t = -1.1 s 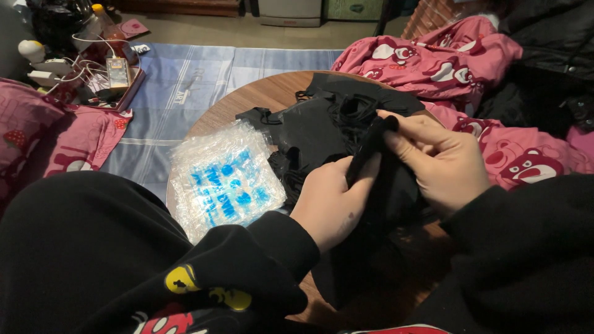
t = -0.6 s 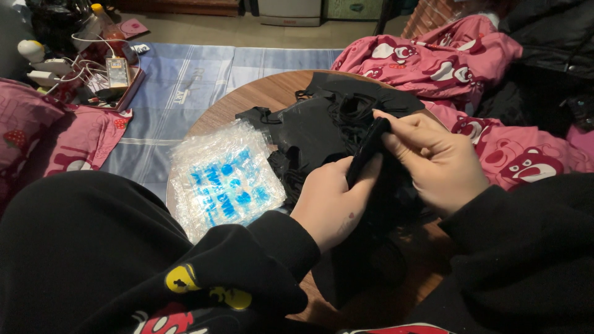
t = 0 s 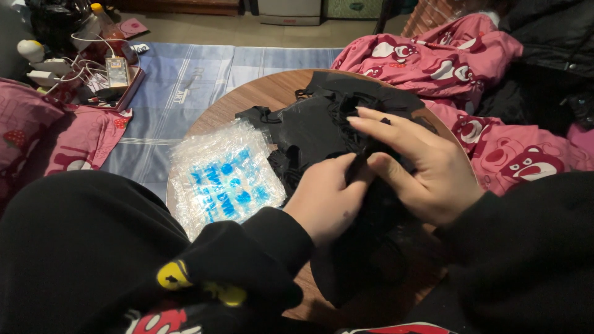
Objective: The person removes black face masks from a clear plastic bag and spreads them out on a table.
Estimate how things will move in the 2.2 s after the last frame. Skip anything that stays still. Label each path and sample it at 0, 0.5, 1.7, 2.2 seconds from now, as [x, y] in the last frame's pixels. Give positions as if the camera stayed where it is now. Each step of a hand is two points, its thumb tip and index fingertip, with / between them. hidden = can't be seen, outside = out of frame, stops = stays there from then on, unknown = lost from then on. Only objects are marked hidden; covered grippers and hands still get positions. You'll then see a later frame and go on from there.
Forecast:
black face mask: [364, 162] [334, 135] [342, 149] [350, 161]
black face mask: hidden [410, 173] [409, 157] [407, 147]
left hand: [369, 175]/[366, 181] [320, 117]/[336, 144] [327, 125]/[348, 152] [334, 130]/[369, 151]
right hand: [371, 158]/[358, 120] [407, 144]/[399, 124] [421, 157]/[440, 140] [429, 113]/[431, 99]

